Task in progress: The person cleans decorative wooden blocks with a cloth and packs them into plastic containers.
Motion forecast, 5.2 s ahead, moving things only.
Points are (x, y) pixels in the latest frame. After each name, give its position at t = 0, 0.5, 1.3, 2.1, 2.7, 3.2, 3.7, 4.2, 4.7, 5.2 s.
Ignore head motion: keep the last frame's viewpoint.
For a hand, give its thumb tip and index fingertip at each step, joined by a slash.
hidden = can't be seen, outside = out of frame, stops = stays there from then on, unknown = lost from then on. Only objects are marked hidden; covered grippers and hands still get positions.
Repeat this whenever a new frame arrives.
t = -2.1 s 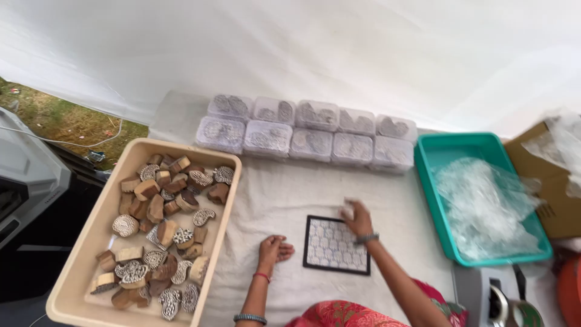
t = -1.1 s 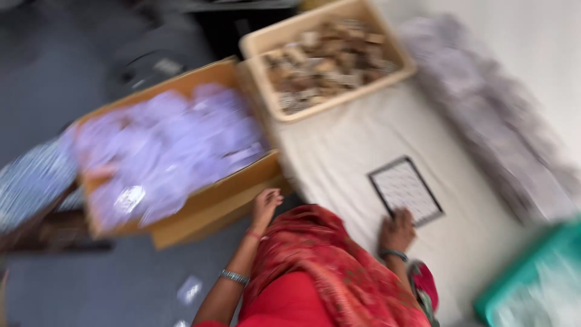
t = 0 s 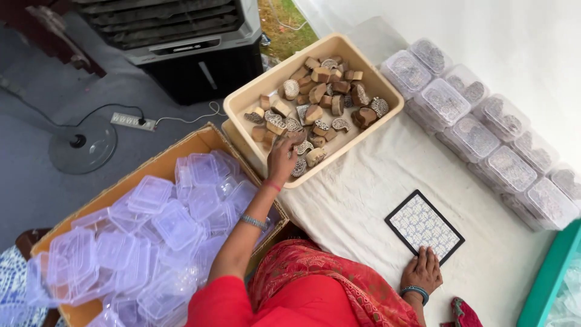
red patterned cloth: (465, 314) (465, 314) (465, 314) (479, 283) (459, 235) (445, 236) (455, 239) (449, 242) (463, 246) (476, 253)
small paisley wooden block: hidden hidden (379, 195) (417, 229) (419, 228) (427, 218) (427, 228) (429, 223) (430, 240) (448, 245)
left hand: (295, 150)/(294, 139) (297, 137)/(295, 135) (371, 185)/(387, 185) (413, 216)/(422, 221) (419, 212)/(432, 214) (421, 208)/(436, 212) (432, 210)/(441, 225) (429, 208)/(439, 221) (438, 225)/(433, 246) (448, 245)/(454, 233)
right hand: (416, 255)/(424, 244) (412, 254)/(420, 243) (417, 272)/(429, 263) (474, 289)/(489, 282) (443, 239)/(452, 227) (426, 244)/(433, 233) (447, 241)/(459, 232) (444, 247)/(455, 236) (446, 238)/(455, 233) (472, 247)/(470, 248)

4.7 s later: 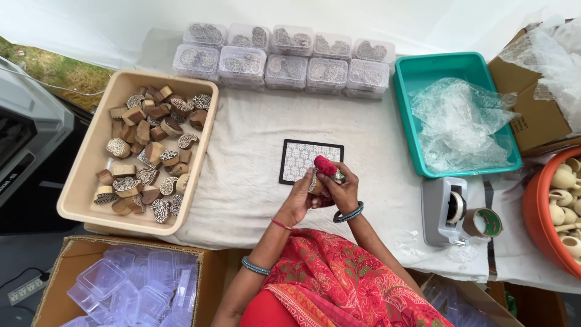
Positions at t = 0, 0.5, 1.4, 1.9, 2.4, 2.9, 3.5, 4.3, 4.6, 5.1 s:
red patterned cloth: (327, 173) (340, 169) (339, 164) (329, 176) (339, 165) (324, 185) (326, 184) (320, 183) (357, 175) (333, 184)
small paisley wooden block: (315, 183) (326, 177) (324, 166) (308, 160) (326, 168) (311, 166) (301, 176) (306, 180) (309, 175) (321, 189)
left hand: (309, 169)/(322, 185) (323, 178)/(325, 164) (322, 176)/(316, 177) (306, 170)/(305, 173) (320, 176)/(311, 161) (308, 170)/(311, 158) (288, 169)/(303, 167) (322, 186)/(309, 170) (317, 182)/(307, 158) (322, 196)/(316, 156)
right hand: (319, 175)/(323, 165) (340, 165)/(341, 166) (336, 163)/(336, 159) (324, 193)/(324, 168) (339, 165)/(338, 154) (324, 187)/(327, 176) (332, 195)/(322, 177) (334, 191)/(320, 173) (356, 178)/(352, 161) (329, 172)/(325, 168)

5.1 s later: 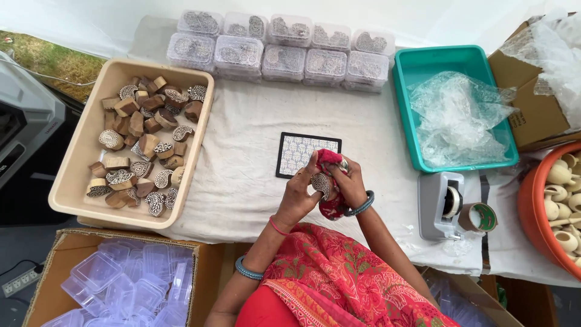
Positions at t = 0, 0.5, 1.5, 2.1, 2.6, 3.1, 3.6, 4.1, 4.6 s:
red patterned cloth: (332, 178) (333, 177) (332, 187) (318, 187) (337, 181) (335, 188) (338, 185) (345, 196) (361, 200)
left hand: (321, 190)/(315, 150) (332, 193)/(325, 165) (312, 171)/(321, 171) (304, 168)/(308, 172) (314, 173)/(315, 168) (312, 173)/(319, 161) (332, 192)/(313, 156) (318, 178)/(307, 160) (317, 185)/(311, 176)
right hand: (329, 166)/(324, 162) (333, 183)/(336, 163) (323, 194)/(327, 177) (320, 194)/(316, 178) (332, 182)/(335, 167) (334, 186)/(336, 175) (338, 187)/(337, 170) (344, 185)/(342, 175) (312, 198)/(321, 168)

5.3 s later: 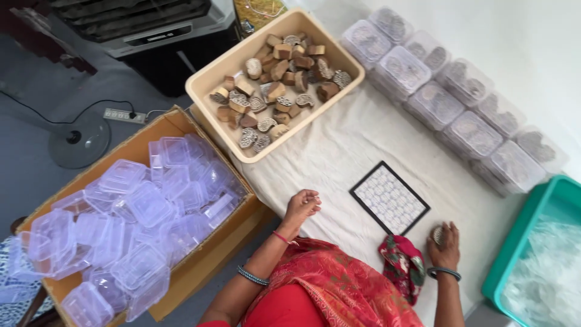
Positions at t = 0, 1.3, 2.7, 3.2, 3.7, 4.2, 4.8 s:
red patterned cloth: (402, 263) (408, 261) (348, 214) (374, 215) (400, 224) (395, 229) (387, 224)
large paisley wooden block: (274, 92) (281, 121) (354, 195) (356, 212) (378, 229) (378, 213) (374, 212)
left hand: (318, 199)/(317, 194) (274, 106)/(290, 117) (347, 187)/(354, 199) (356, 190)/(361, 206) (385, 210)/(388, 211) (377, 218)/(376, 207) (378, 213)/(378, 201)
right hand: (427, 237)/(442, 221) (395, 260)/(422, 266) (352, 223)/(352, 208) (375, 218)/(379, 206) (388, 225)/(402, 214) (389, 226)/(401, 216) (387, 228)/(390, 220)

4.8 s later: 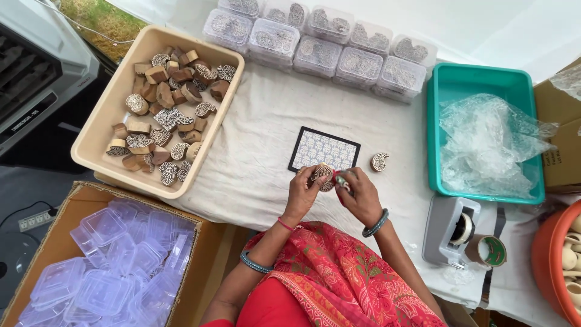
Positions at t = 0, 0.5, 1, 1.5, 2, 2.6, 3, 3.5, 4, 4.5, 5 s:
red patterned cloth: (341, 180) (343, 180) (354, 182) (343, 182) (330, 181) (346, 184) (364, 173) (350, 187) (353, 179) (337, 190) (349, 183)
large paisley wooden block: (322, 177) (327, 185) (321, 170) (323, 180) (319, 182) (327, 187) (334, 178) (327, 189) (331, 176) (322, 172) (333, 188)
left hand: (325, 176)/(321, 166) (331, 182)/(327, 162) (320, 174)/(317, 164) (327, 186)/(327, 170) (325, 188)/(320, 156) (328, 182)/(324, 175) (330, 180)/(331, 173) (328, 180)/(332, 173) (326, 178)/(320, 179) (314, 173)/(310, 174) (335, 185)/(331, 175)
right hand: (339, 185)/(339, 176) (332, 177)/(334, 164) (349, 178)/(353, 166) (340, 176)/(340, 166) (328, 189)/(324, 178) (340, 179)/(343, 171) (365, 168)/(369, 164) (339, 190)/(345, 182) (340, 181)/(348, 170) (334, 198)/(339, 179) (341, 180)/(344, 168)

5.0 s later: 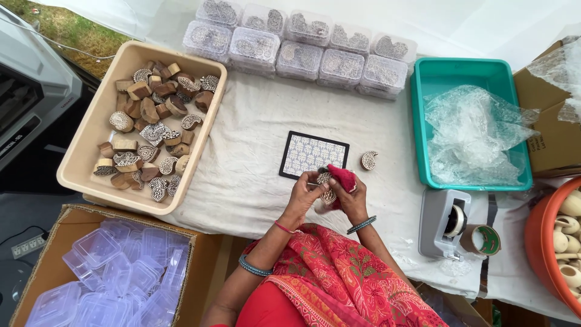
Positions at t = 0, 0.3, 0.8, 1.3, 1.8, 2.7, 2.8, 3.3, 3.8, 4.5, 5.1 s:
red patterned cloth: (340, 182) (347, 177) (352, 184) (348, 178) (344, 180) (337, 184) (337, 185) (348, 185) (373, 202) (398, 202) (398, 202)
large paisley wooden block: (326, 188) (327, 187) (325, 178) (323, 175) (315, 172) (324, 174) (326, 175) (328, 178) (323, 175) (333, 183) (346, 192)
left hand: (327, 185)/(323, 174) (327, 183)/(321, 170) (317, 177)/(311, 174) (318, 179)/(312, 174) (311, 176)/(304, 174) (335, 190)/(313, 162) (334, 191)/(314, 161) (334, 194)/(320, 166) (331, 191)/(315, 164) (336, 200)/(327, 171) (342, 192)/(340, 180)
right hand: (332, 179)/(334, 167) (336, 176)/(341, 172) (339, 183)/(349, 176) (340, 183)/(349, 172) (342, 188)/(345, 178) (341, 171)/(328, 166) (341, 173)/(327, 169) (349, 182)/(343, 179) (369, 213)/(378, 204) (326, 203)/(348, 163) (359, 204)/(352, 180)

